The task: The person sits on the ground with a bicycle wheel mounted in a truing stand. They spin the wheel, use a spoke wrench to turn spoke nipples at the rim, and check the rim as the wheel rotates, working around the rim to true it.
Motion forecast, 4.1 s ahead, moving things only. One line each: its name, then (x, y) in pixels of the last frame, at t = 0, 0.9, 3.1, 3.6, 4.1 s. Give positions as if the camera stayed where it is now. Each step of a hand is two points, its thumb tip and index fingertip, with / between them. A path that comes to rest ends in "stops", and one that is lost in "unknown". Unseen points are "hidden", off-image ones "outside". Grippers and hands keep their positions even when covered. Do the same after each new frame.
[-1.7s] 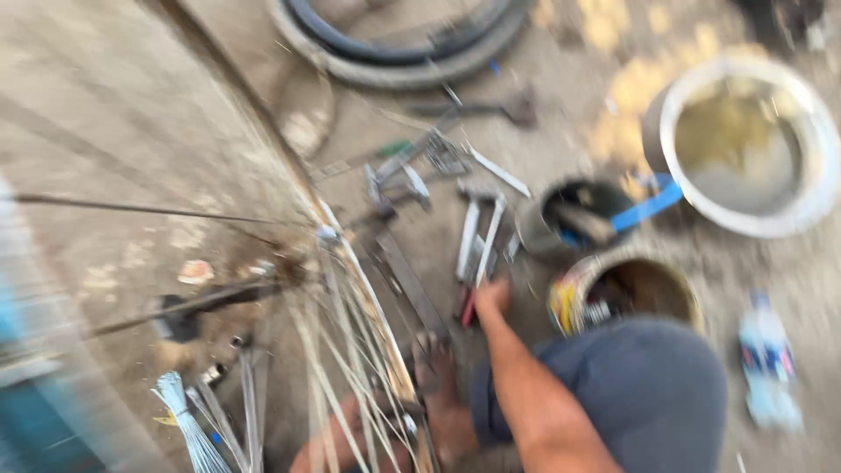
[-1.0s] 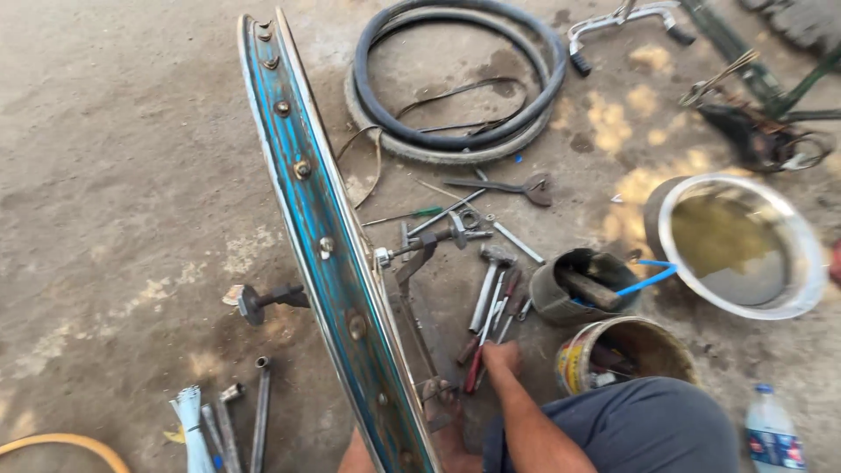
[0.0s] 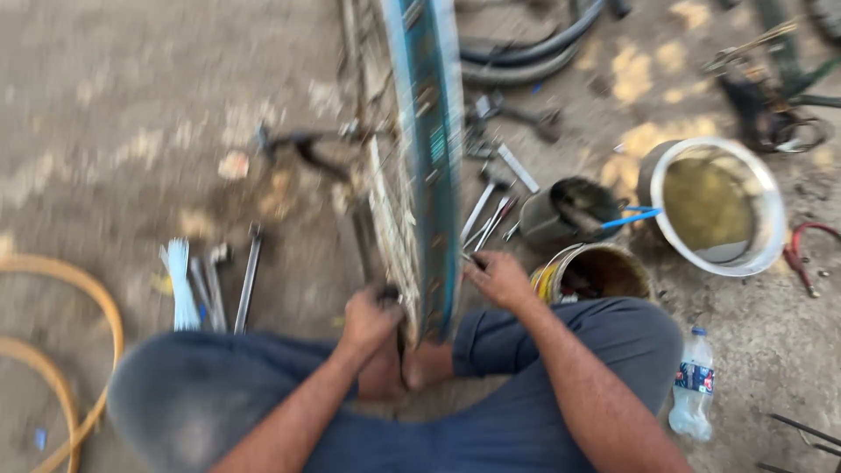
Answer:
bicycle wheel with blue rim: (407, 145) (492, 127) (447, 98) (436, 91) (437, 115)
left hand: (399, 303)/(394, 287) (435, 297)/(424, 279) (420, 269)/(429, 257) (423, 255)/(425, 246) (448, 279)/(435, 270)

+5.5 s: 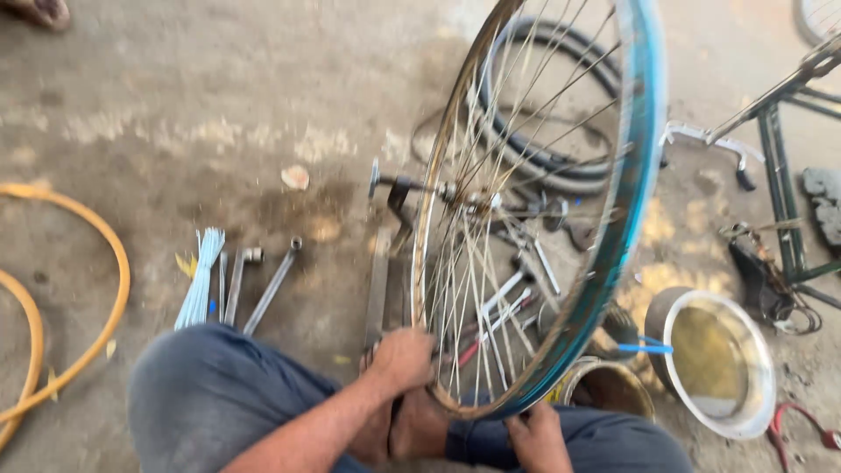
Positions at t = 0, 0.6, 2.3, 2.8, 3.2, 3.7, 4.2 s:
bicycle wheel with blue rim: (526, 204) (527, 195) (513, 181) (507, 184) (507, 184) (509, 199) (464, 197)
left hand: (445, 362)/(426, 353) (448, 370)/(438, 364) (578, 223)/(575, 191) (481, 289)/(482, 259) (407, 289)/(404, 274) (453, 261)/(453, 235) (472, 287)/(480, 245)
right hand: (507, 413)/(509, 397) (502, 376)/(501, 357) unknown

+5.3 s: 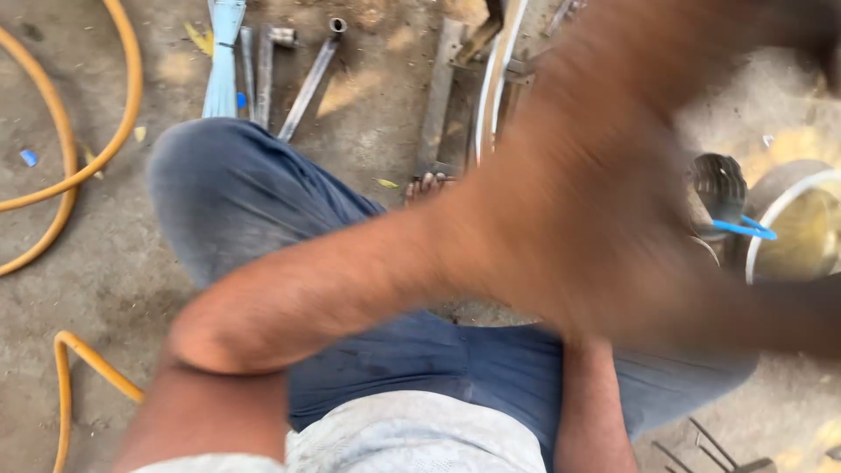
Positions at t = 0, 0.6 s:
bicycle wheel with blue rim: (631, 66) (656, 123)
left hand: (591, 207)/(612, 159) (461, 183)/(453, 168)

